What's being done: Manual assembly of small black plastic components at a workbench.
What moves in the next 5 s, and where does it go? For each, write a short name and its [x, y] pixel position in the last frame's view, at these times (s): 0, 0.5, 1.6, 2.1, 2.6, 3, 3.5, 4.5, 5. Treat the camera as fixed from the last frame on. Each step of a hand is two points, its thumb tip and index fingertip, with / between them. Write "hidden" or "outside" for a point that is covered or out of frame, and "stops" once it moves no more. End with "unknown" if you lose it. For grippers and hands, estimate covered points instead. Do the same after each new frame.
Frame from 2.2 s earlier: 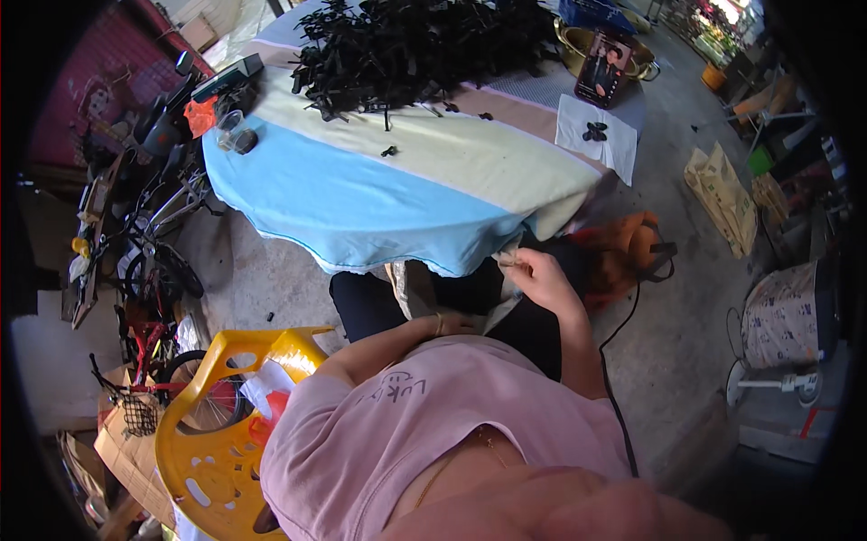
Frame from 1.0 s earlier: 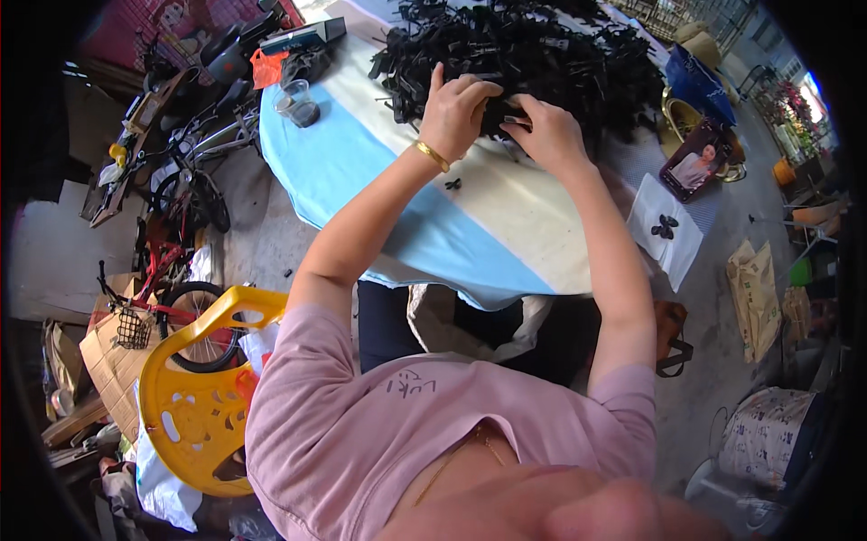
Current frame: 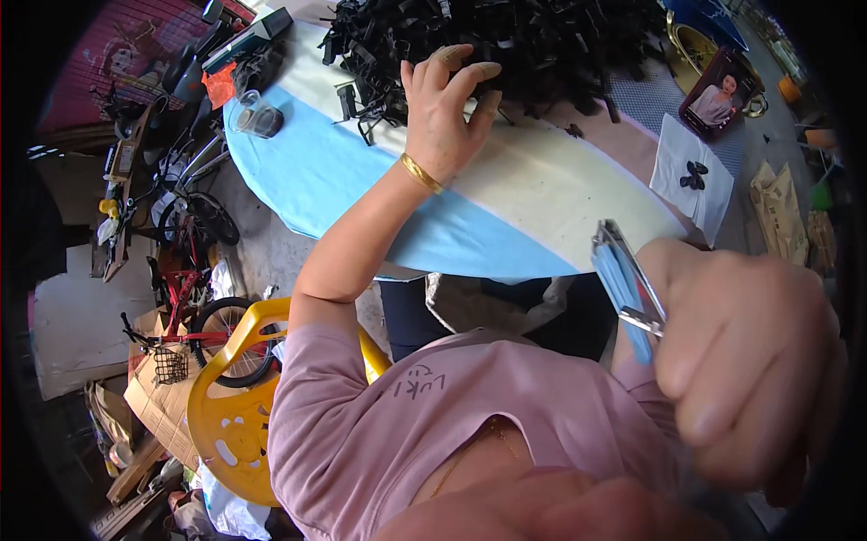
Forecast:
blue and silver nail clipper: [626, 287] [681, 389] hidden [560, 129] stops
pile of black plastic parts: [494, 47] [490, 27] [482, 27] stops
black plastic clip part: hidden hidden [498, 115] [508, 141] [508, 146] [509, 149] [508, 151] hidden hidden
left hand: [491, 98]/[494, 72] [498, 99]/[501, 72] [517, 115]/[511, 73] [507, 114]/[513, 99] [508, 122]/[516, 109] [509, 124]/[518, 110] [510, 125]/[520, 111] [524, 144]/[530, 129] [528, 138]/[516, 127]
right hand: [783, 429]/[766, 425] [720, 535]/[704, 531] [517, 95]/[520, 52] [666, 11]/outside [730, 79]/[724, 82] [702, 73]/[698, 64] [721, 86]/[718, 86] [608, 157]/[611, 147] [547, 198]/[538, 198]

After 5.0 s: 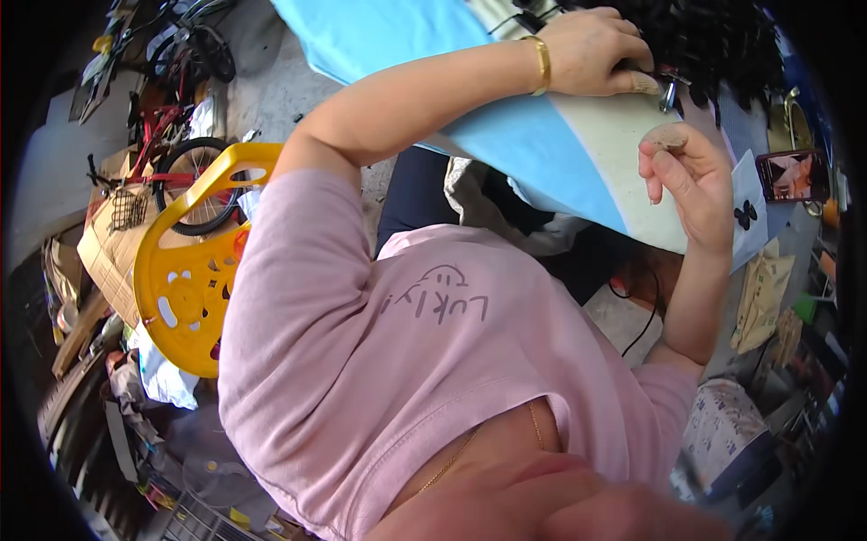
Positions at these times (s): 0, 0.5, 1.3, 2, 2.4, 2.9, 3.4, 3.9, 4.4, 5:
left hand: [650, 84]/[639, 67] outside [437, 198]/[434, 188] [431, 193]/[412, 168] [366, 173]/[361, 167] [591, 104]/[618, 96] [632, 164]/[652, 164] stops
right hand: [660, 154]/[646, 147] [708, 168]/[699, 158] [702, 68]/[696, 51] [731, 175]/[728, 142] [764, 265]/[766, 237] [797, 222]/[796, 213] unknown

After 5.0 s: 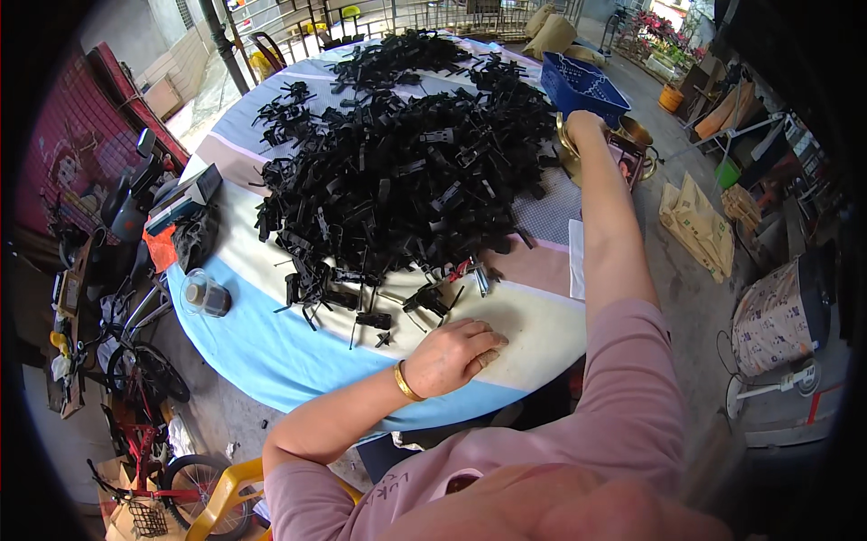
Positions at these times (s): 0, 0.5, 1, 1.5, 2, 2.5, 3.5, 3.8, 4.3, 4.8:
small dark fruit: hidden hidden hidden [570, 166] [566, 540] hidden hidden [613, 530] [642, 401] [614, 268]
left hand: [490, 357]/[501, 342] [492, 357]/[503, 343] [493, 354]/[502, 341] [493, 356]/[502, 343] [490, 354]/[498, 343] [456, 298]/[463, 287] [431, 287]/[434, 276] [574, 484]/[595, 457] [622, 399]/[648, 328] [603, 266]/[619, 258]
right hand: [572, 129]/[575, 128] [573, 131]/[577, 129] [574, 110]/[576, 115] [597, 147]/[544, 131] [588, 531]/[536, 419] [519, 263]/[513, 247] [453, 282]/[458, 266] [456, 280]/[457, 271] [448, 281]/[452, 270] [445, 279]/[447, 271]

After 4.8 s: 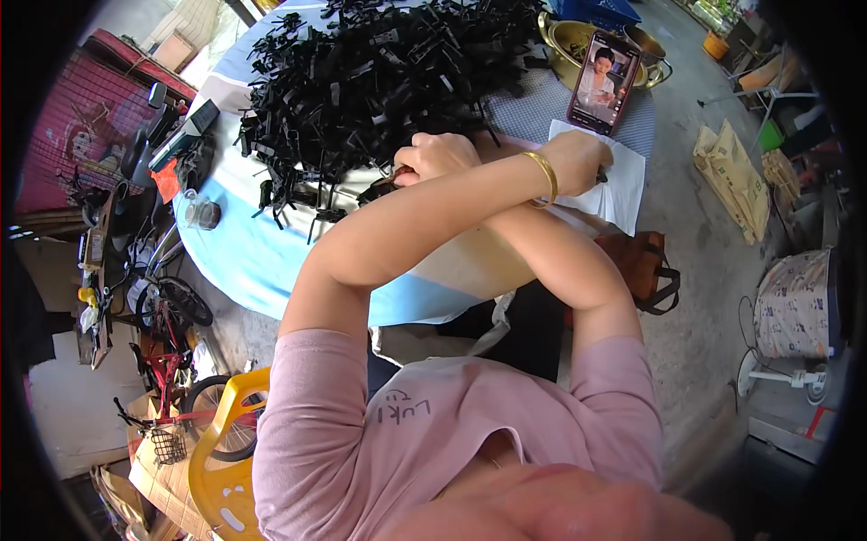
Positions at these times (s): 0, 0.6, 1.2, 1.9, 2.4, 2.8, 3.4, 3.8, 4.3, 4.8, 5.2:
blue and silver nail clipper: hidden [444, 176] [427, 176] [421, 199] [404, 195] [411, 201] [406, 203] [378, 151] [411, 199] [397, 200] [403, 200]
black plastic clip part: [379, 191] [379, 191] [385, 182] [385, 171] [369, 160] [373, 166] [374, 174] [368, 170] [392, 186] [379, 168] [377, 169]
left hand: [586, 171]/[609, 165] [379, 136]/[381, 117] [380, 194]/[391, 168] [364, 166]/[382, 161] [392, 193]/[365, 133] [391, 184]/[373, 142] [380, 179]/[369, 154] [390, 187]/[352, 140] [359, 214]/[368, 146] [378, 184]/[370, 177] [378, 184]/[371, 160]
right hand: [405, 176]/[408, 168] [430, 162]/[433, 151] [442, 170]/[436, 164] [402, 162]/[384, 147] [379, 175]/[383, 174] [389, 177]/[387, 174] [386, 169]/[381, 179] [385, 166]/[382, 157] [403, 164]/[394, 159] [391, 165]/[383, 161] [389, 171]/[389, 170]

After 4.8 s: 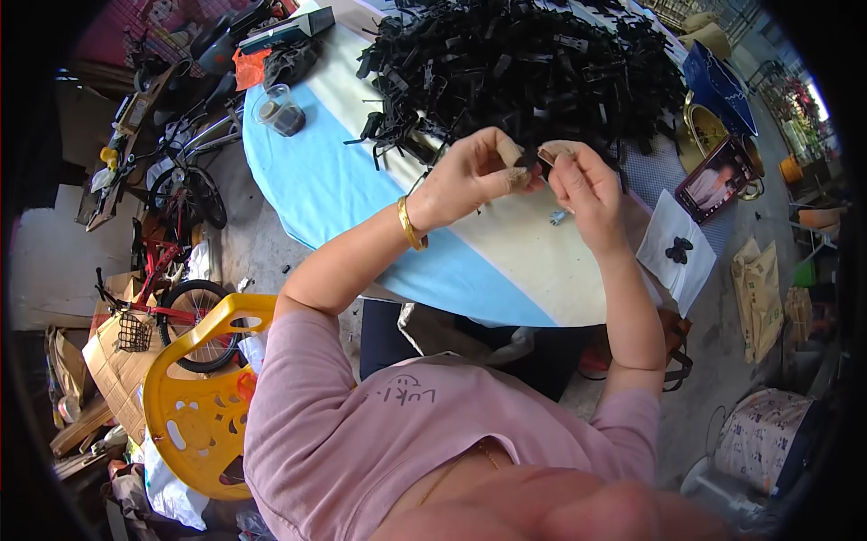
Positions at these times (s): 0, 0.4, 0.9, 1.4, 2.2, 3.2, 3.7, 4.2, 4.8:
blue and silver nail clipper: [557, 210] [555, 209] [582, 186] [553, 207] [533, 173] [548, 208] [569, 199] [585, 148] [540, 164]
black plastic clip part: [530, 162] [523, 162] [521, 158] [520, 154] [517, 164] [510, 147] [517, 156] [530, 215] [507, 258]
left hand: [523, 178]/[514, 166] [521, 177]/[521, 150] [513, 191]/[526, 179] [513, 166]/[519, 135] [519, 173]/[519, 150] [500, 140]/[502, 104] [505, 144]/[511, 111] [527, 214]/[548, 166] [487, 187]/[496, 183]
right hand: [550, 169]/[541, 160] [540, 171]/[536, 170] [605, 128]/[595, 121] [550, 162]/[538, 160] [535, 173]/[527, 175] [539, 169]/[535, 136] [562, 159]/[559, 127] [567, 151]/[574, 126] [536, 163]/[534, 155]

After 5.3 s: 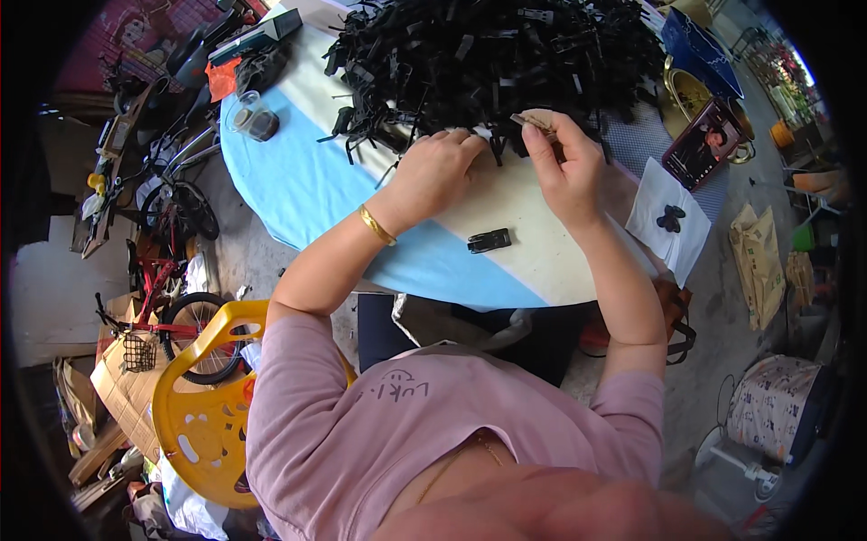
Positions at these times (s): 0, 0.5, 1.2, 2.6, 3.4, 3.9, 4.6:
blue and silver nail clipper: [534, 126] [533, 120] [541, 175] [537, 189] [529, 183] [530, 184] hidden
black plastic clip part: hidden [508, 115] [509, 141] [491, 136] [509, 169] [492, 141] [488, 201]
left hand: [467, 170]/[482, 148] [503, 131]/[505, 104] [484, 144]/[502, 127] [506, 155]/[503, 113] [505, 181]/[498, 173] [500, 152]/[497, 127] [488, 225]/[499, 197]
right hand: [530, 130]/[524, 117] [525, 125]/[528, 108] [525, 142]/[517, 118] [516, 142]/[505, 141] [521, 166]/[510, 147] [516, 145]/[512, 149] [506, 196]/[514, 186]

